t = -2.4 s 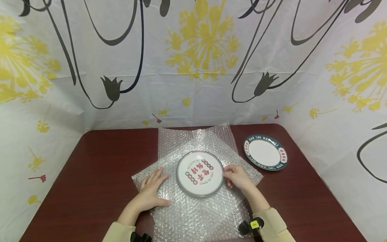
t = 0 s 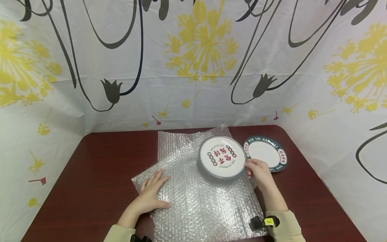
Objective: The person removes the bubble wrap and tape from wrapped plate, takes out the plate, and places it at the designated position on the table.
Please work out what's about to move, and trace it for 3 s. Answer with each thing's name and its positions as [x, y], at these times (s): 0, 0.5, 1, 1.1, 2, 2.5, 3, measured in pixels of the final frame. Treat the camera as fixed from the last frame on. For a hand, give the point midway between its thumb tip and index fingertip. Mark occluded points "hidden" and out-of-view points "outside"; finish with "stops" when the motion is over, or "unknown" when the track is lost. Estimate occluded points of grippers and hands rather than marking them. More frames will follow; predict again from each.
white plate with red Chinese characters: [223, 157] [239, 149] [250, 148] [253, 148] [262, 150] [265, 152] hidden
right hand: [249, 163] [261, 161] [271, 161] [272, 161] [281, 163] [284, 165] unknown

